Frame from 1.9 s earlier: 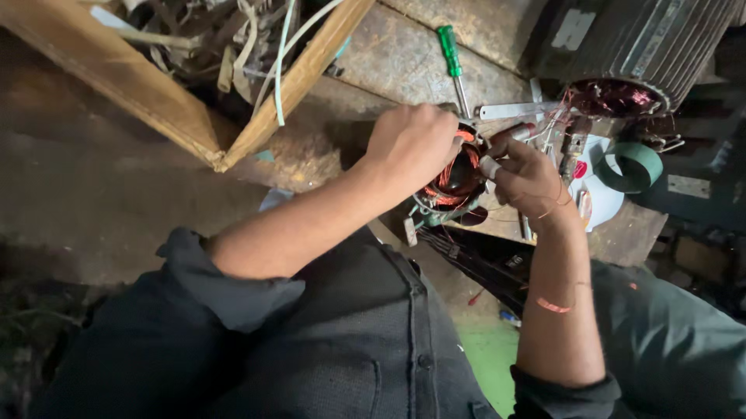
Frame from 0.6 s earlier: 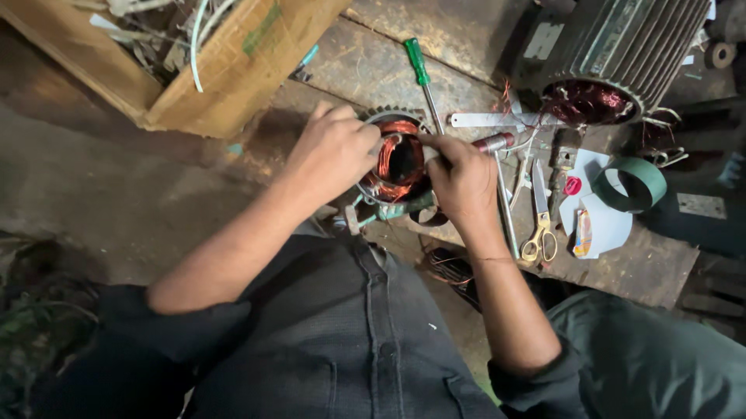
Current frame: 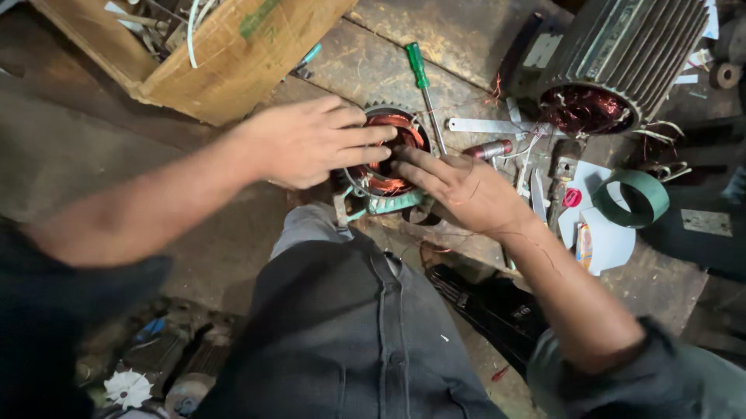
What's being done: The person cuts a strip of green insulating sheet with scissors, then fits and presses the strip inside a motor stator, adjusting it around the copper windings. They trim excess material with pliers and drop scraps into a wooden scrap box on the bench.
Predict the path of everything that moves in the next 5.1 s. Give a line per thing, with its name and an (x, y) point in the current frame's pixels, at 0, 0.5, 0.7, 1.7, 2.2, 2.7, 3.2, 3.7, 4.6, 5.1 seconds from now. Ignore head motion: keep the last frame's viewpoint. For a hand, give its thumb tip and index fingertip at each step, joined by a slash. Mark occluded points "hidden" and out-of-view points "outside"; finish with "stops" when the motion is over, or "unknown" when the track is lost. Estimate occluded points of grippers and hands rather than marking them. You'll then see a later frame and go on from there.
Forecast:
gold-handled scissors: (537, 198) (537, 198) (537, 198) (537, 198) (551, 246) (460, 230) (410, 217) (404, 215) (436, 237) (435, 236)
left hand: (332, 167)/(383, 149) (339, 176)/(365, 166) (345, 180)/(374, 167) (322, 189)/(362, 168) (327, 173)/(352, 172) (391, 244)/(399, 234) (397, 154)/(413, 135) (398, 151)/(408, 143) (388, 202)/(401, 183) (387, 192)/(398, 185)
right hand: (432, 195)/(403, 169) (442, 195)/(404, 177) (436, 210)/(404, 176) (516, 251)/(531, 228) (536, 255)/(525, 261) (459, 275)/(455, 283) (415, 261)/(411, 279) (413, 256)/(406, 274) (475, 317)/(474, 295) (465, 310)/(472, 293)

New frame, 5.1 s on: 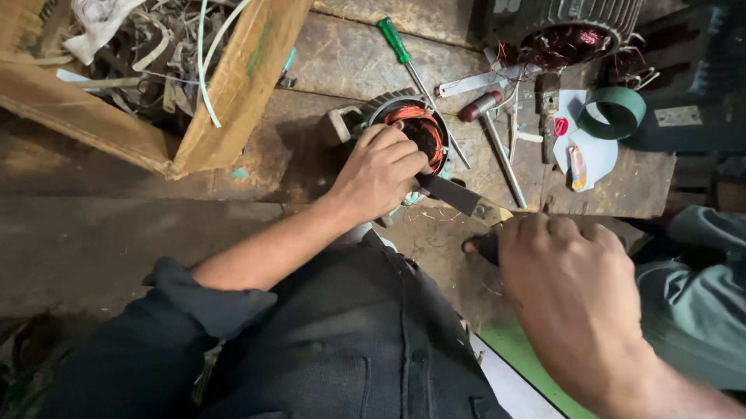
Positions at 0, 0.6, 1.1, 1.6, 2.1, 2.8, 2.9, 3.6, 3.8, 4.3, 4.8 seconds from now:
gold-handled scissors: (480, 208) (515, 171) (491, 130) (494, 148) stops
left hand: (412, 177)/(423, 168) (391, 205)/(402, 168) (382, 191)/(389, 156) (372, 187)/(381, 159) (366, 156)/(381, 144) (373, 156)/(377, 152) (384, 164)/(374, 154) (384, 163)/(389, 154) (386, 163)/(392, 155) (422, 180)/(431, 160) (412, 186)/(431, 168)
right hand: (533, 266)/(535, 250) (517, 202)/(527, 198) (466, 173)/(477, 128) (408, 185)/(400, 149) (405, 192)/(404, 149) (397, 200)/(412, 158) (397, 202)/(418, 158) (395, 200)/(426, 165) (426, 201)/(456, 165) (451, 183)/(449, 170) (444, 175)/(446, 160)

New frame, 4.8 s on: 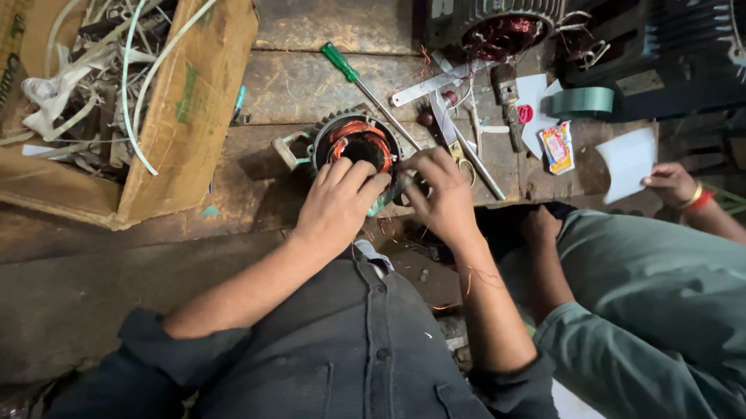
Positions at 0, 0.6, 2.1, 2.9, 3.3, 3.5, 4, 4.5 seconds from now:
left hand: (370, 198)/(386, 177) (370, 196)/(375, 178) (366, 192)/(368, 174) (346, 122)/(324, 98) (350, 121)/(332, 112) (344, 128)/(324, 117) (333, 139)/(331, 133) (339, 133)/(374, 120)
right hand: (404, 181)/(401, 167) (407, 179)/(390, 162) (383, 184)/(385, 151) (379, 160)/(364, 124) (377, 153)/(365, 118) (378, 154)/(364, 114) (378, 155)/(366, 116) (385, 172)/(388, 136)

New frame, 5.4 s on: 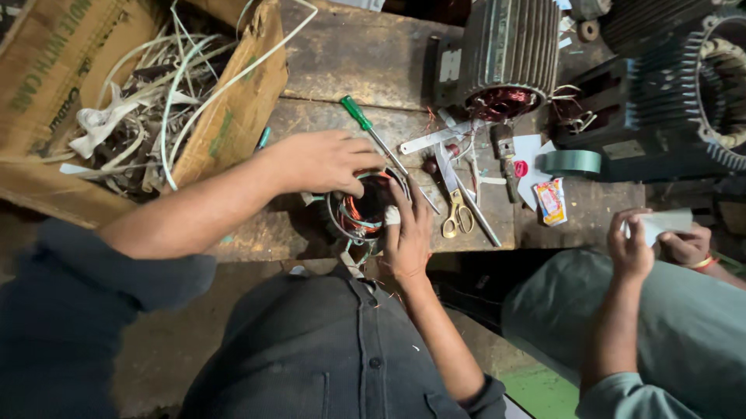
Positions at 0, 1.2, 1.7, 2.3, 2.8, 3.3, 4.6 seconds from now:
left hand: (343, 190)/(353, 193) (339, 199)/(368, 186) (318, 186)/(337, 157) (335, 253)/(291, 214) (365, 256)/(344, 228) (377, 142)/(357, 128) (383, 171)/(372, 168)
right hand: (393, 216)/(394, 182) (434, 227)/(447, 198) (399, 265)/(430, 237) (390, 181)/(398, 141) (441, 124)/(430, 110) (439, 183)/(428, 169) (396, 180)/(394, 169)

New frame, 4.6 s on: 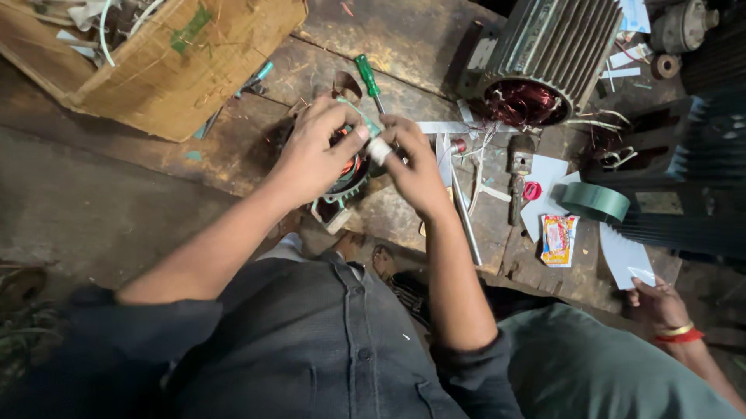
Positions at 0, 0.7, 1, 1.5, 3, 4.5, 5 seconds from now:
small motor stator with copper windings: (336, 163) (326, 150) stops
left hand: (361, 131)/(354, 126) (164, 144)/(152, 154) (257, 153)/(250, 130) (272, 171)/(271, 157) (239, 123)/(232, 128) (287, 216)/(284, 201) (256, 212)/(276, 204)
right hand: (381, 152)/(382, 140) (459, 126)/(441, 126) (400, 208)/(392, 194) (294, 171)/(292, 145) (303, 236)/(292, 215) (310, 219)/(304, 203) (305, 224)/(297, 200)

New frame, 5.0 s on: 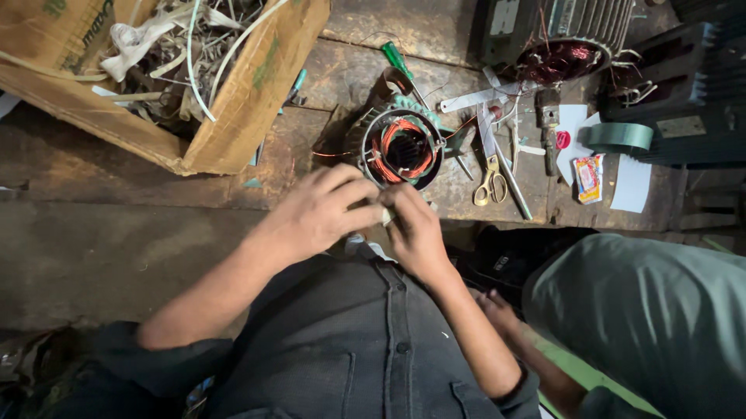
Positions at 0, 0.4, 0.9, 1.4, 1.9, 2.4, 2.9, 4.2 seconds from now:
left hand: (362, 222)/(380, 211) (365, 230)/(351, 216) (378, 184)/(395, 178) (355, 223)/(355, 210) (396, 203)/(405, 189) (428, 188)/(423, 181) (412, 214)/(408, 201) outside
right hand: (390, 220)/(383, 201) (405, 199)/(393, 177) (549, 200)/(544, 181) (647, 191)/(630, 189) (470, 184)/(464, 162) (429, 197)/(429, 189) (434, 195)/(433, 182) (493, 220)/(494, 212)

